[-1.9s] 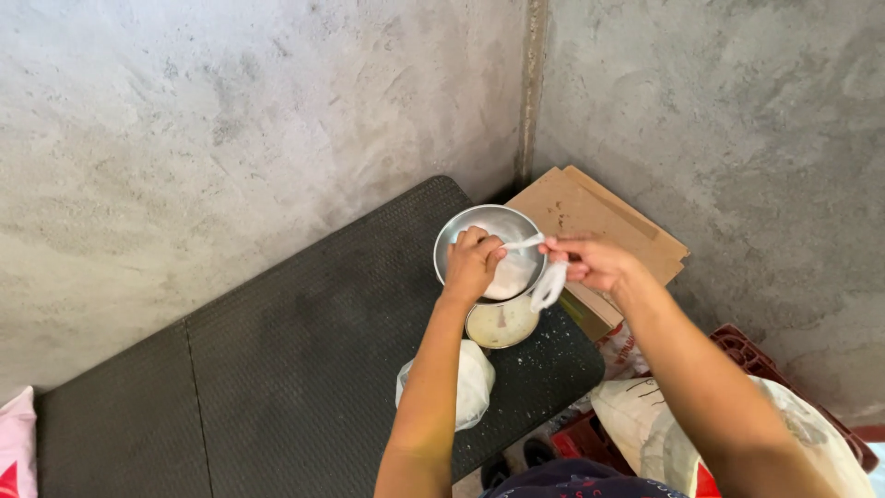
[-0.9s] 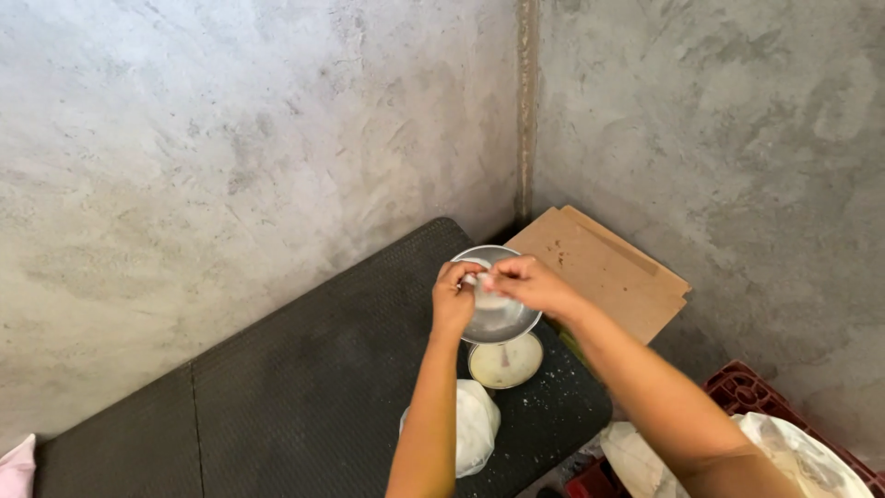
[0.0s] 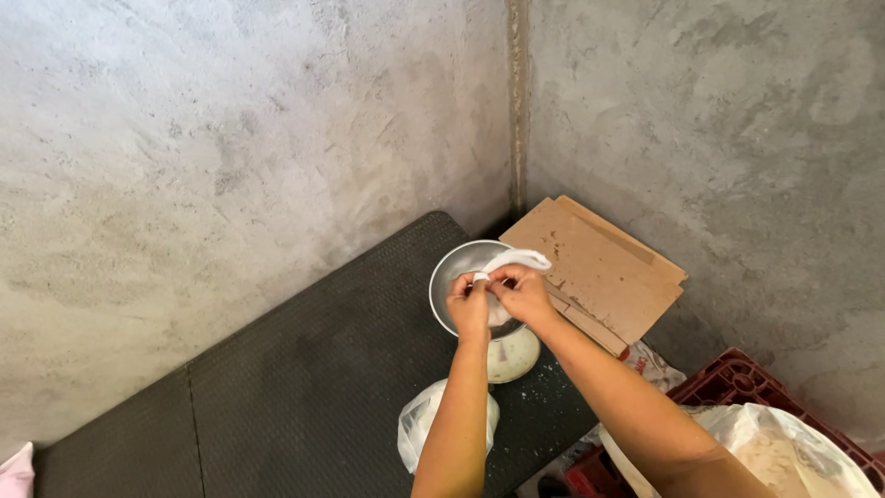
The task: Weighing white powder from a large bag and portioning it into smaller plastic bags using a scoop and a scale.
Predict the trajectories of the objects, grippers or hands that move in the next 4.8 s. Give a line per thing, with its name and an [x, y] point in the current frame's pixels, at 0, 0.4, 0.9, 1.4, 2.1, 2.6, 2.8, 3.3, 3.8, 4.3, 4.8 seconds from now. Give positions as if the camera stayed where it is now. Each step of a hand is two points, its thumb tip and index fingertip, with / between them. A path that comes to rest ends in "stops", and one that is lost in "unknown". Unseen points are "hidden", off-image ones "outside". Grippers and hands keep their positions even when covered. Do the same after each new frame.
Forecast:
small knotted plastic bag of white powder: [498, 293] [500, 306] [498, 313] [499, 307] [503, 315] [464, 358] [402, 440] outside outside outside outside
left hand: [482, 278]/[482, 279] [495, 291]/[489, 289] [491, 298]/[487, 290] [488, 296]/[485, 298] [491, 319]/[486, 309] [443, 368]/[435, 370] [381, 455]/[370, 460] outside outside outside outside
right hand: [490, 282]/[488, 277] [501, 286]/[500, 281] [496, 291]/[500, 291] [501, 280]/[501, 284] [515, 316]/[501, 292] [465, 333]/[461, 321] [406, 402]/[400, 390] outside outside outside outside

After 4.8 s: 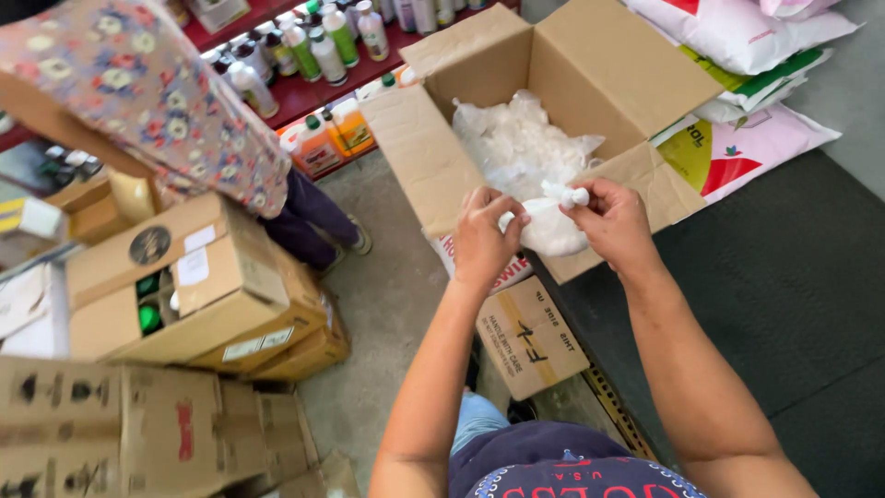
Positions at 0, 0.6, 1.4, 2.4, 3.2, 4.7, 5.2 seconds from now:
small knotted plastic bag of white powder: [552, 224] [487, 113] [544, 128] hidden hidden hidden hidden
left hand: [524, 219]/[519, 213] [470, 116]/[468, 113] [541, 146]/[542, 104] outside outside outside outside
right hand: [563, 206]/[565, 193] [500, 106]/[503, 100] [564, 128]/[574, 121] outside outside outside outside

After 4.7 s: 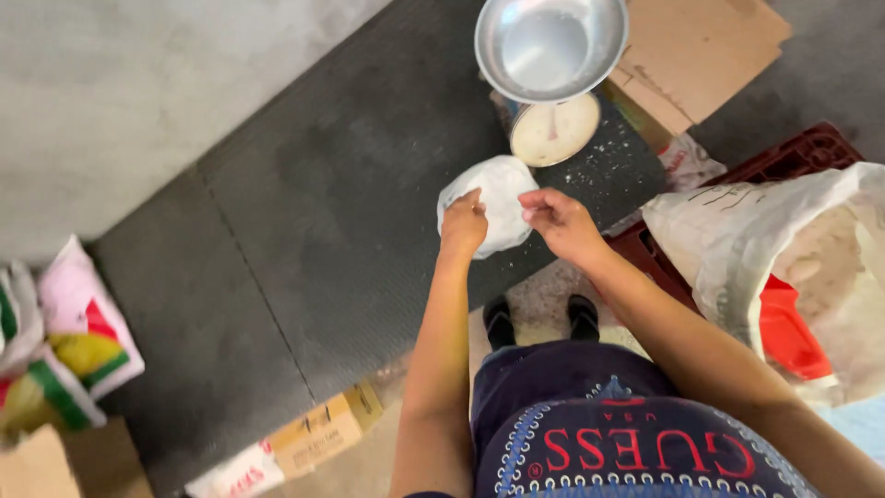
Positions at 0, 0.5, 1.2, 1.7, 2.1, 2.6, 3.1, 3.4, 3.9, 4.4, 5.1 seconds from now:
small open translucent plastic bag: hidden hidden [509, 232] [567, 156] [536, 221] [506, 211] [496, 232] [501, 232] [520, 224] [522, 203] [531, 191]
left hand: [479, 205]/[479, 187] [472, 213]/[472, 200] [493, 213]/[487, 197] [511, 225]/[500, 208] [520, 198]/[510, 196] [447, 210]/[450, 211] [458, 213]/[466, 215] [446, 213]/[460, 221] [479, 213]/[480, 207] [499, 220]/[484, 188] [503, 219]/[508, 193]
right hand: [525, 214]/[522, 203] [534, 218]/[529, 204] [516, 226]/[510, 210] [588, 163]/[575, 158] [556, 214]/[539, 207] [552, 220]/[544, 161] [504, 228]/[500, 224] [536, 197]/[531, 198] [537, 212]/[536, 209] [552, 194]/[549, 176] [544, 213]/[568, 149]

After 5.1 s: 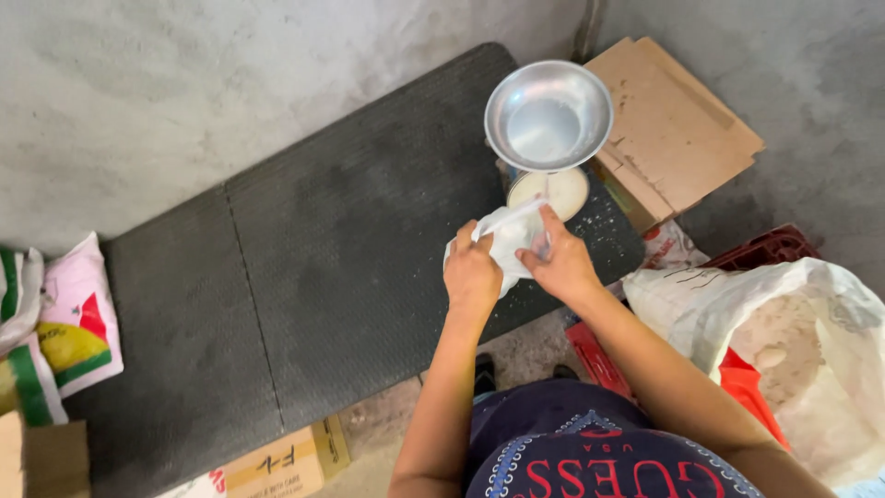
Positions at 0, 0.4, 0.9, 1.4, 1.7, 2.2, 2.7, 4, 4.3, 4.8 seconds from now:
small open translucent plastic bag: [512, 235] [513, 235] [524, 263] [513, 225] [532, 234] [512, 228] [561, 195] [535, 118] [538, 120] [573, 128]
left hand: [485, 256]/[492, 235] [481, 253]/[489, 232] [516, 247]/[516, 231] [475, 242]/[479, 211] [512, 236]/[520, 221] [474, 222]/[475, 219] [522, 210]/[533, 190] [512, 136]/[516, 97] [538, 146]/[525, 111] [586, 164]/[583, 126]
right hand: [520, 254]/[545, 204] [519, 256]/[543, 206] [527, 246]/[524, 235] [569, 239]/[538, 220] [544, 234]/[538, 216] [565, 233]/[539, 221] [612, 213]/[601, 185] [574, 117]/[558, 88] [582, 124]/[563, 97] [606, 145]/[605, 108]

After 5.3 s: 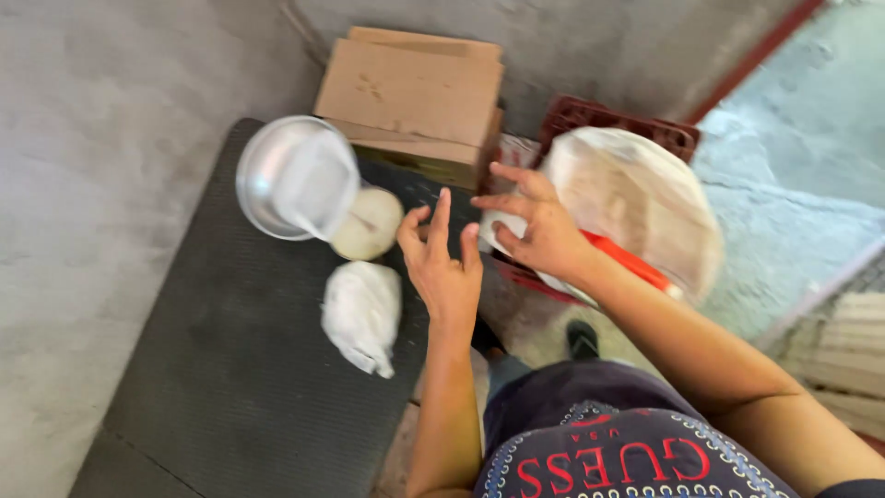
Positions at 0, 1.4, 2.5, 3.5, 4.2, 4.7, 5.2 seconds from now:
small open translucent plastic bag: [312, 184] [312, 184] [312, 184] [293, 181] [276, 183] [294, 169] [294, 169]
red plastic scoop: [625, 261] [595, 243] [664, 251] [286, 187] [269, 193] [553, 167] [695, 253]
large white sack of powder: [625, 214] [617, 223] [621, 231] [588, 230] [588, 230] [588, 230] [660, 216]
left hand: [474, 224]/[445, 193] [559, 250]/[540, 266] [561, 248]/[544, 260] [270, 219]/[261, 192] [255, 223]/[241, 193] [442, 208]/[428, 187] [604, 205]/[598, 216]
right hand: [501, 231]/[480, 205] [598, 259]/[612, 254] [685, 272]/[699, 260] [320, 184]/[318, 154] [310, 188]/[321, 167] [591, 175]/[612, 164] [701, 262]/[720, 256]

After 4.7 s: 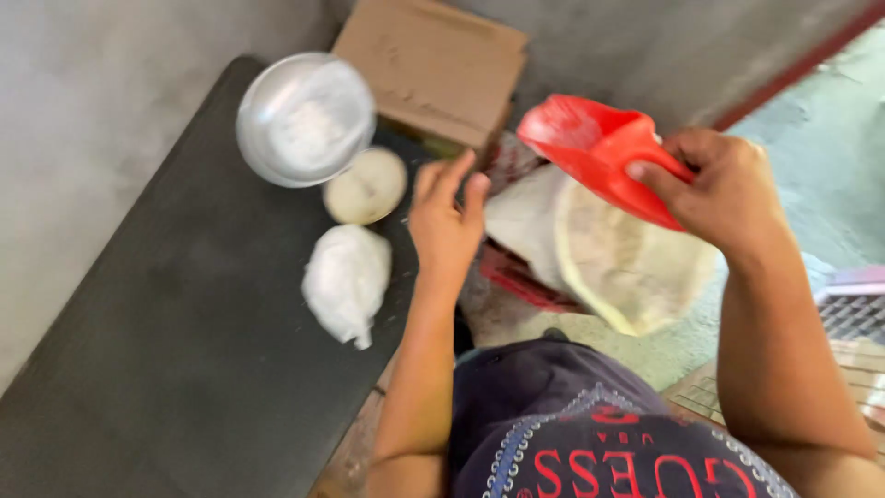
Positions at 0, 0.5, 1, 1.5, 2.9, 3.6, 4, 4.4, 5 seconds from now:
red plastic scoop: [603, 155] [702, 266] [662, 270] [664, 257] [654, 248] [617, 245] [630, 264] [623, 272] [618, 269]
large white sack of powder: [615, 249] [679, 230] [640, 244] [645, 234] [648, 227] [646, 234] stops
left hand: [481, 182]/[470, 159] [630, 209]/[621, 220] [576, 247]/[567, 248] [586, 247]/[572, 230] [591, 230]/[580, 216] [586, 236]/[577, 220] [593, 244]/[582, 225] [602, 250]/[589, 231] [591, 281]/[575, 247]
right hand: [639, 168]/[660, 161] [715, 278]/[731, 275] [674, 281]/[686, 273] [679, 267]/[682, 265] [668, 269]/[685, 267] [628, 261]/[642, 257] [639, 282]/[653, 274] [633, 285]/[644, 277] [631, 279]/[637, 270]

